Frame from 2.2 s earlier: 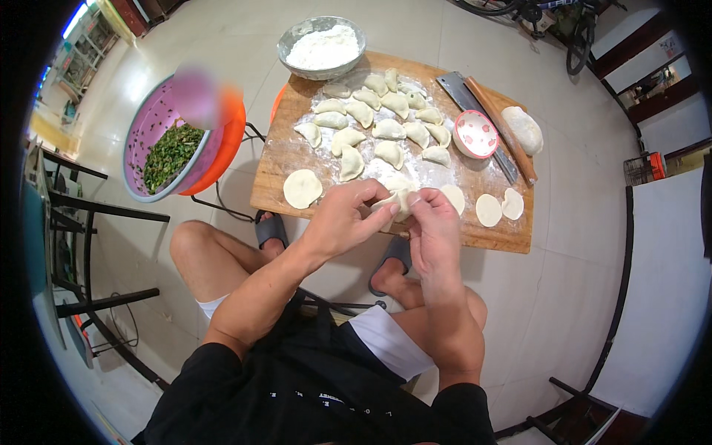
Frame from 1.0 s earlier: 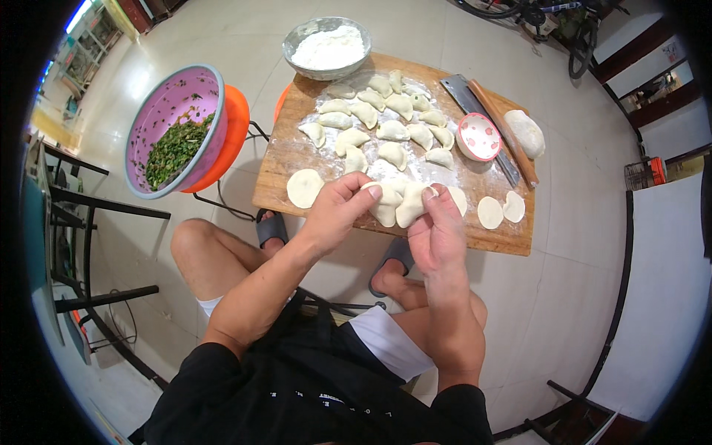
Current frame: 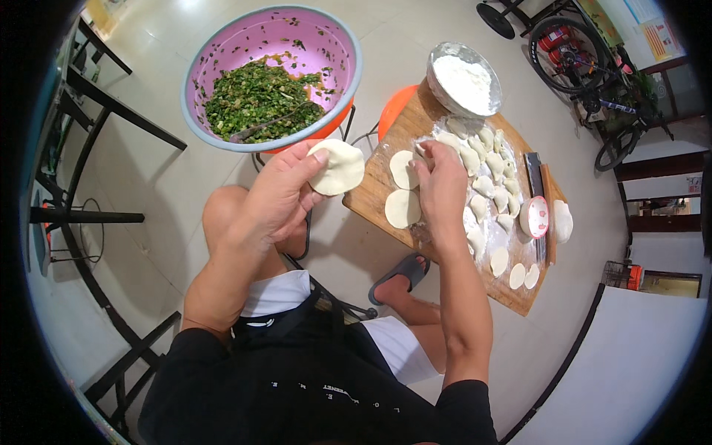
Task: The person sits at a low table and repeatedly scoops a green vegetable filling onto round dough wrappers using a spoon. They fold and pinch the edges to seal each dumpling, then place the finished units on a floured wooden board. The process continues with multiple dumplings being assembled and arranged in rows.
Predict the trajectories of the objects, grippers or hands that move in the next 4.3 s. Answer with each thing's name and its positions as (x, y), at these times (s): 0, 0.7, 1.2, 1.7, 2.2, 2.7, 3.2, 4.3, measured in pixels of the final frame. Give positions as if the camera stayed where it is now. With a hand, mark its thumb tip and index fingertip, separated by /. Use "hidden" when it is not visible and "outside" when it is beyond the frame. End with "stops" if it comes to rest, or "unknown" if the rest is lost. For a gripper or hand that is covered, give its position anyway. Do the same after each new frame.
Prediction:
round dough wrapper, later a filled dumpling: (337, 167) (357, 154) (318, 165) (356, 222) (351, 222) (349, 224) (344, 225) (333, 218)
metal spoon: (263, 127) (263, 127) (263, 127) (251, 130) (303, 93) (311, 51) (325, 108) (327, 60)
left hand: (325, 151)/(344, 144) (356, 144)/(365, 126) (308, 154)/(332, 137) (356, 219)/(371, 211) (354, 217)/(373, 217) (354, 219)/(370, 220) (349, 219)/(365, 219) (329, 214)/(355, 203)
right hand: (421, 162)/(427, 151) (385, 149)/(385, 148) (337, 141)/(340, 143) (265, 129)/(252, 119) (306, 88)/(304, 79) (332, 49)/(330, 41) (345, 88)/(346, 89) (353, 42)/(354, 43)

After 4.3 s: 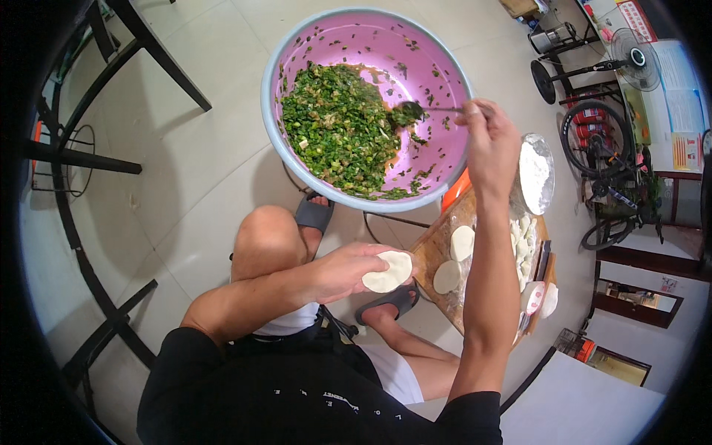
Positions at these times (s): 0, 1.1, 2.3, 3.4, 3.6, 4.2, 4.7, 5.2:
round dough wrapper, later a filled dumpling: (387, 270) (384, 269) (342, 259) (386, 250) (399, 255) (413, 260) (389, 272) (378, 269)
metal spoon: (434, 109) (431, 169) (435, 171) (462, 226) (462, 248) (488, 274) (434, 154) (429, 171)
left hand: (387, 268)/(409, 260) (383, 268)/(405, 258) (327, 234)/(367, 229) (357, 198)/(412, 220) (371, 201)/(424, 227) (394, 206)/(446, 239) (374, 228)/(413, 257) (360, 224)/(401, 253)
right hand: (473, 110)/(469, 107) (471, 155)/(462, 157) (471, 159)/(464, 160) (525, 232)/(517, 227) (525, 264)/(518, 257) (532, 322)/(530, 308) (464, 160)/(465, 155) (474, 158)/(467, 161)

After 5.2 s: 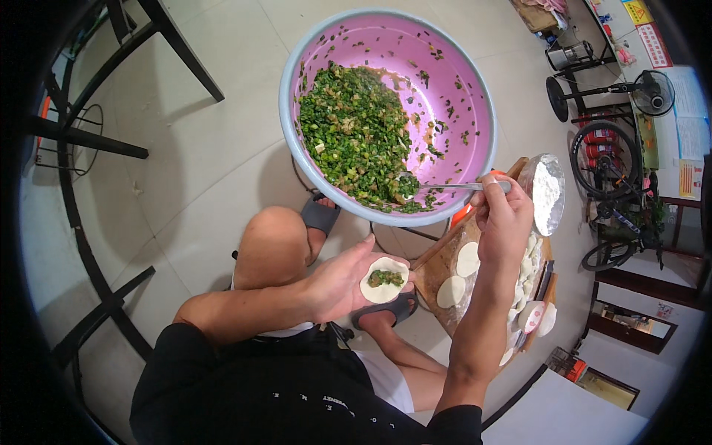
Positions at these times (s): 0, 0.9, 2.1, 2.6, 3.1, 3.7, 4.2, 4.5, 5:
round dough wrapper, later a filled dumpling: (384, 280) (404, 267) (417, 285) (439, 310) (439, 319) (445, 337) (481, 346) (484, 341) (493, 324)
metal spoon: (445, 186) (476, 258) (429, 211) stops
left hand: (370, 234)/(409, 266) (383, 213)/(430, 232) (413, 272)/(446, 253) (434, 301)/(465, 285) (437, 311)/(463, 299) (446, 356)/(464, 322) (472, 358)/(508, 313) (476, 355)/(515, 311) (488, 343)/(514, 293)
right hand: (491, 177)/(483, 179) (541, 272)/(537, 263) (411, 331)/(448, 302) (426, 348)/(432, 339) (428, 340)/(440, 341) (457, 339)/(474, 340) (486, 371)/(497, 353) (483, 364)/(494, 341) (492, 343)/(508, 328)

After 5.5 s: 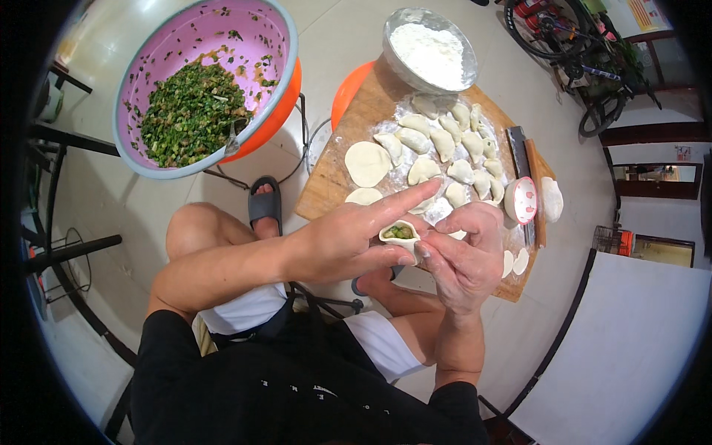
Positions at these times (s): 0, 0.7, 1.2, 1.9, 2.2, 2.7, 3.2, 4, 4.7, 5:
round dough wrapper, later a filled dumpling: (400, 235) (397, 240) (392, 245) (393, 192) (405, 203) (396, 209) (396, 212) (401, 224) (400, 233) (404, 239)
left hand: (407, 269)/(424, 181) (397, 266)/(416, 179) (391, 267)/(411, 179) (390, 183)/(411, 172) (400, 200)/(421, 186) (401, 215)/(409, 193) (402, 221)/(407, 203) (405, 239)/(415, 205) (399, 255)/(417, 191) (409, 241)/(416, 198)
right hand: (416, 251)/(424, 233) (406, 245)/(409, 232) (400, 250)/(401, 231) (395, 241)/(429, 216) (422, 224)/(432, 223) (413, 231)/(423, 224) (417, 234)/(421, 224) (420, 233)/(424, 222) (411, 236)/(413, 224) (424, 222)/(419, 203)

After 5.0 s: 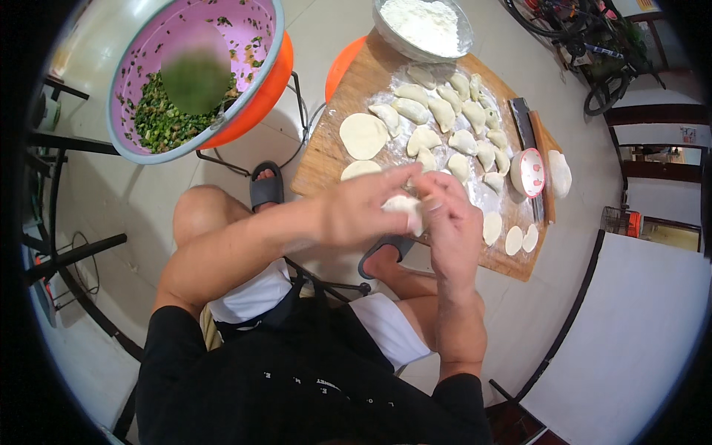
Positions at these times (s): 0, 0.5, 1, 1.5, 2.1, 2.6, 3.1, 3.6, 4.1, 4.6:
round dough wrapper, later a filled dumpling: (405, 211) (436, 198) (477, 203) (499, 188) (480, 139) (460, 187) (463, 215) stops
crescent-shaped dumpling: hidden hidden hidden (445, 200) (445, 200) (466, 205) (487, 204) (468, 194) stops
left hand: (409, 213)/(416, 170) (437, 184)/(446, 184) (476, 185)/(483, 193) (503, 202)/(504, 184) (489, 151)/(486, 130) (454, 199)/(471, 176) (446, 227)/(473, 205) (452, 186)/(469, 171) (452, 186)/(475, 176) (442, 195)/(469, 180)
right hand: (425, 193)/(419, 174) (471, 196)/(455, 183) (527, 207)/(510, 197) (546, 214)/(535, 204) (518, 203)/(516, 196) (469, 218)/(482, 192) (488, 216)/(499, 192) (485, 199)/(491, 183) (499, 228)/(504, 214) (493, 226)/(500, 218)

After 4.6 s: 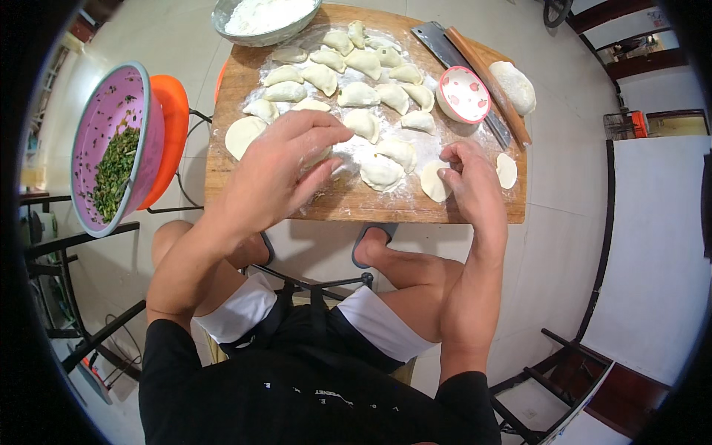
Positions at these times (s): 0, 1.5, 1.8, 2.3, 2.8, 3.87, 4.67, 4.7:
metal spoon: hidden (142, 175) (142, 175) (136, 136) (136, 164) (143, 88) (125, 166) (126, 166)
round dough wrapper: hidden (295, 143) (298, 172) (304, 177) (303, 184) (209, 172) (173, 152) (174, 152)
left hand: (327, 165)/(347, 135) (246, 145)/(278, 117) (239, 159)/(260, 137) (237, 186)/(265, 161) (234, 195)/(263, 168) (148, 200)/(167, 156) (118, 162)/(145, 126) (118, 162)/(145, 125)
right hand: (445, 173)/(451, 161) (288, 113)/(291, 83) (148, 192)/(124, 171) (133, 136)/(133, 132) (130, 163)/(133, 160) (137, 44)/(137, 62) (126, 221)/(126, 192) (128, 224)/(126, 196)

